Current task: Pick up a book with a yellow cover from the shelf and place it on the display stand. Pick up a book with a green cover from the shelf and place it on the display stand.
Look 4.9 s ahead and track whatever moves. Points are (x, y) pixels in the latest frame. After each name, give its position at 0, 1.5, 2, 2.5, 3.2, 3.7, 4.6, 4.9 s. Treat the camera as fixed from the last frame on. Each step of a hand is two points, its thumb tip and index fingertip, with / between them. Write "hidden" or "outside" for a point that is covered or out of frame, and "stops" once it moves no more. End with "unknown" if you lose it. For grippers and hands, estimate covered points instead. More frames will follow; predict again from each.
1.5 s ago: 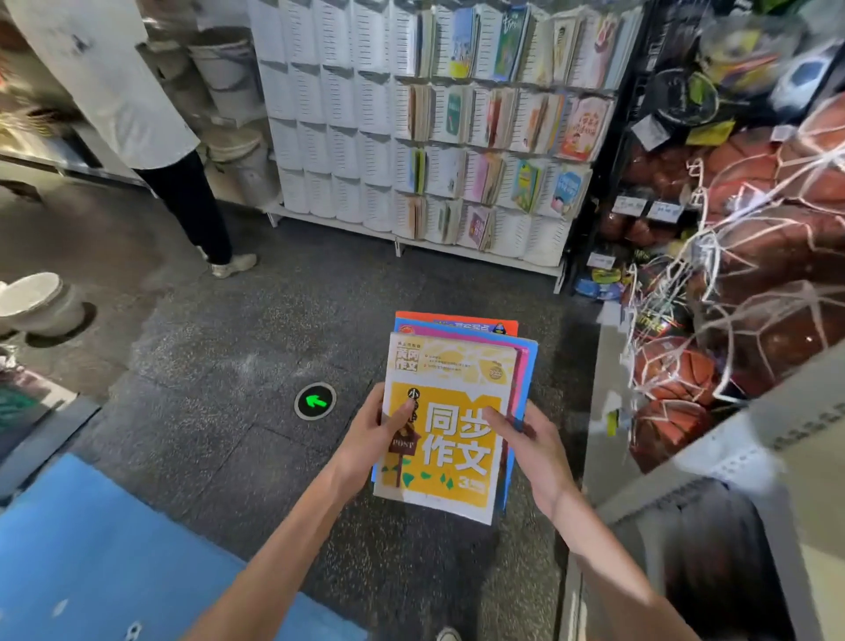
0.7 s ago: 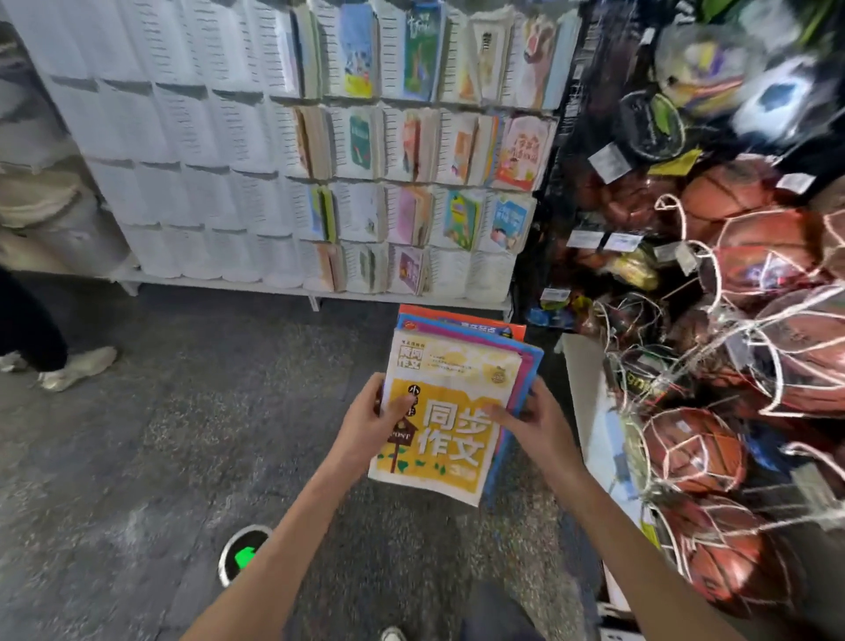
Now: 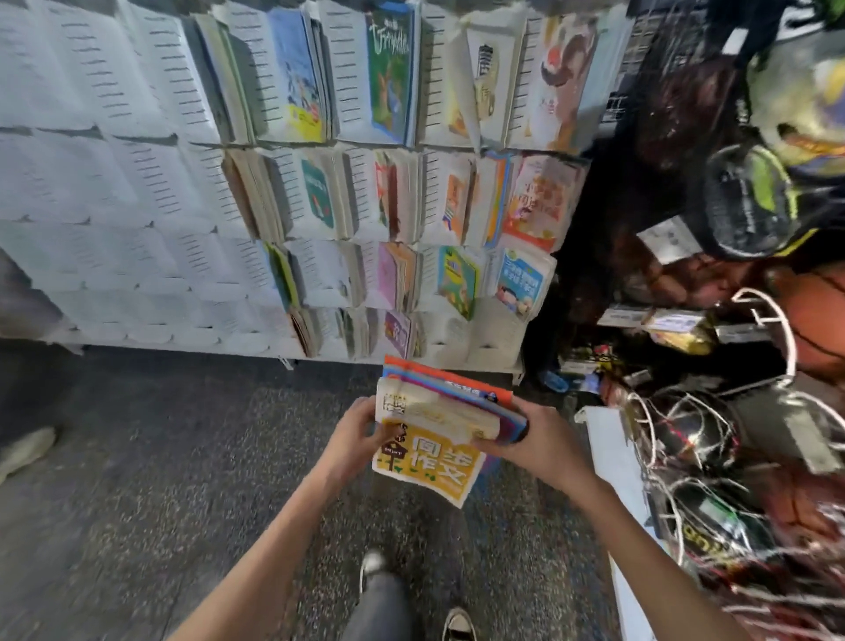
stack of books with yellow cover: (438, 434) (444, 312) (453, 316) (453, 307) (453, 307) hidden hidden hidden
left hand: (402, 429)/(400, 415) (450, 336)/(448, 333) (457, 337)/(457, 326) (458, 335)/(456, 334) (497, 284)/(492, 288) (630, 464)/(624, 459) unknown
right hand: (473, 445)/(480, 403) (452, 330)/(458, 334) (459, 337)/(473, 331) (477, 341)/(486, 334) (534, 293)/(541, 292) (664, 575)/(689, 580) unknown

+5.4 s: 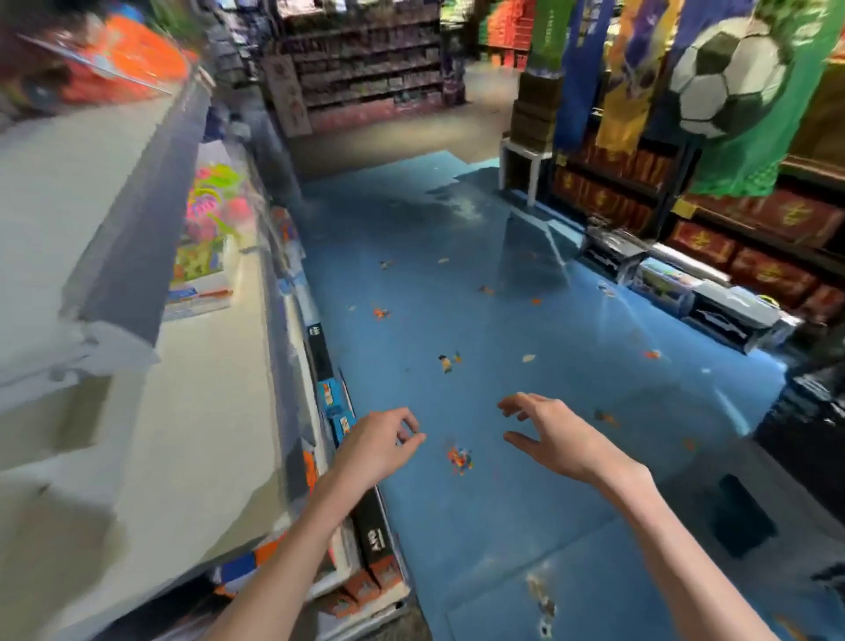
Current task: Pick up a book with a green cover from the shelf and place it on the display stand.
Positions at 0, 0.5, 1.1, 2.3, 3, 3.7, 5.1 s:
stack of books with green cover: (186, 269) (186, 269) (186, 269) (192, 266) (228, 280) (285, 324) outside
left hand: (423, 435)/(416, 436) (364, 311)/(358, 318) (266, 258)/(263, 268) (218, 263)/(209, 271) (233, 256)/(232, 268) (277, 284)/(266, 316) outside
right hand: (505, 436)/(502, 410) (409, 294)/(403, 284) (299, 239)/(293, 235) (242, 228)/(231, 227) (258, 229)/(253, 247) (280, 257)/(259, 287) outside

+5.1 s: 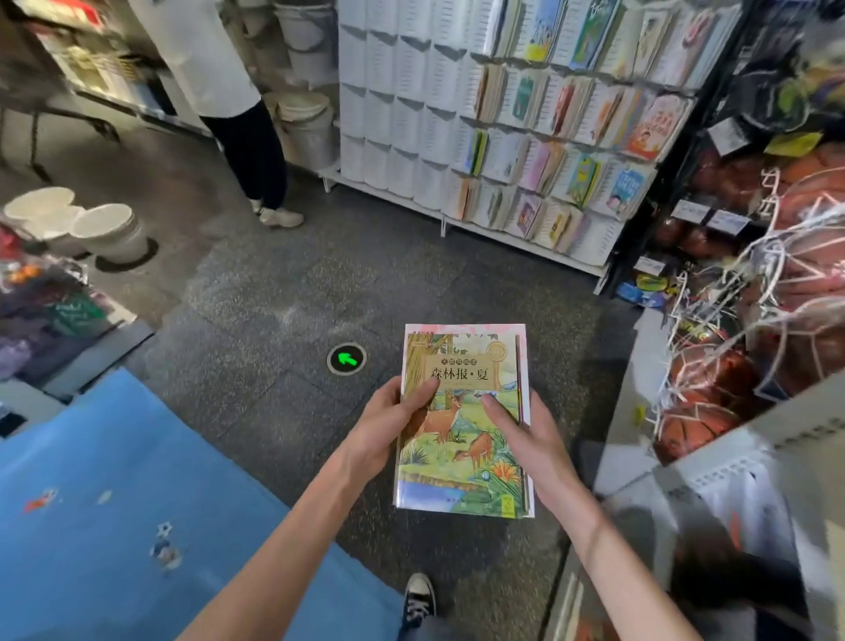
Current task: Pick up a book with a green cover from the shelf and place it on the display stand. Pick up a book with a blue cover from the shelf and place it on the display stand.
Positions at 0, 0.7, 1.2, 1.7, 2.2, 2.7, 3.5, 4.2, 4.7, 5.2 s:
stack of books with green cover: (463, 420) (470, 218) (541, 177) (588, 140) (598, 152) (607, 208) (604, 230) stops
left hand: (436, 384)/(435, 383) (462, 201)/(461, 208) (532, 175)/(535, 175) (583, 134)/(577, 139) (590, 160)/(591, 158) (602, 213)/(597, 221) (599, 233)/(601, 232) (617, 182)/(608, 191) (625, 152)/(622, 160) (659, 170)/(655, 174)
right hand: (483, 396)/(506, 373) (485, 211)/(497, 222) (552, 182)/(561, 181) (598, 145)/(607, 146) (611, 157)/(616, 151) (609, 205)/(616, 206) (606, 229)/(609, 233) (627, 190)/(631, 196) (655, 164)/(662, 164) (661, 172)/(687, 176)

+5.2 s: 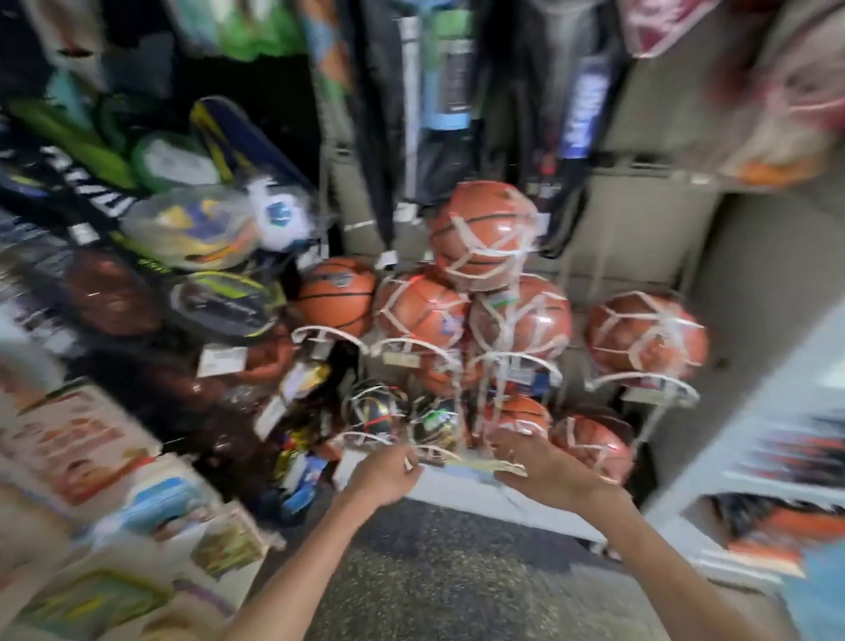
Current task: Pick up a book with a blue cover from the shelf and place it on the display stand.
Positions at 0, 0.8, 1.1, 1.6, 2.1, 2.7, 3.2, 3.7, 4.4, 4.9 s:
stack of books with blue encyclopedia cover: hidden (786, 229) (786, 229) (786, 229) (786, 229) (786, 229) (786, 229) (786, 229) (815, 241) outside
left hand: (423, 466)/(417, 471) outside outside outside outside outside outside outside/(838, 242) outside outside
right hand: (495, 467)/(490, 430) outside outside outside outside outside outside outside outside outside

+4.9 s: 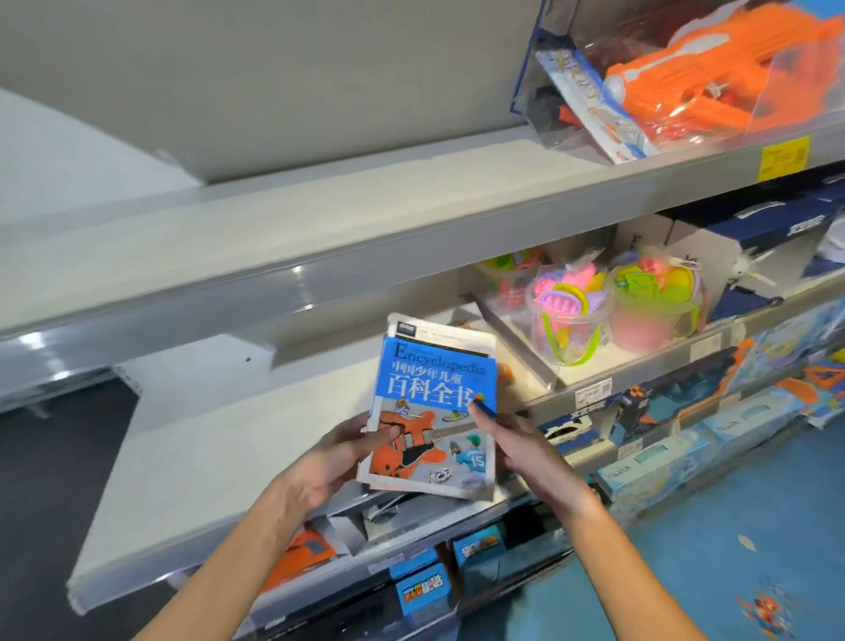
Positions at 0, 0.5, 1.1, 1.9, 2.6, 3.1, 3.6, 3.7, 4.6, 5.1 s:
stack of books with blue encyclopedia cover: (434, 408) (344, 522) outside outside outside (57, 307) (94, 279) (104, 280) (157, 284) (163, 287)
left hand: (397, 436)/(406, 423) (278, 596)/(289, 549) outside outside outside (7, 279)/(22, 289) (67, 266)/(70, 262) (78, 268)/(82, 265) (142, 275)/(144, 264) (145, 278)/(150, 278)
right hand: (468, 404)/(464, 413) (352, 523)/(350, 512) outside outside outside (38, 285)/(52, 279) (78, 258)/(88, 251) (84, 259)/(101, 254) (147, 274)/(160, 272) (151, 276)/(159, 276)

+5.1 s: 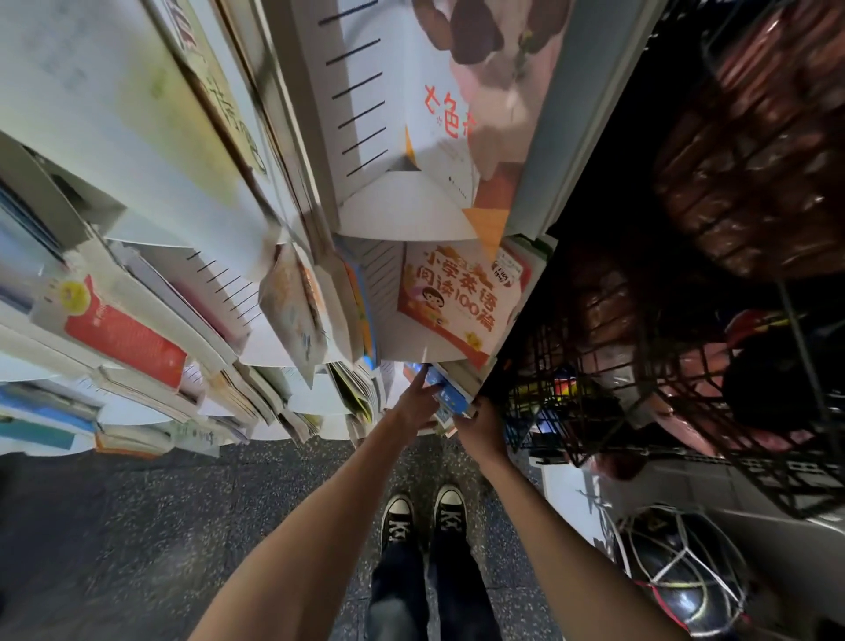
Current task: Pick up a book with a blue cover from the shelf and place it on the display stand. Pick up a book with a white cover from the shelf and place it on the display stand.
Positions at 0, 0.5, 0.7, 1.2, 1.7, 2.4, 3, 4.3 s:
stack of books with blue encyclopedia cover: (446, 393) (441, 396) (423, 389) (423, 389) (423, 389) hidden hidden hidden
left hand: (431, 407)/(425, 373) (432, 413)/(430, 394) (429, 416)/(428, 414) (510, 610)/(494, 560) outside unknown
right hand: (453, 416)/(461, 400) (463, 441)/(469, 421) (486, 466)/(493, 441) outside unknown

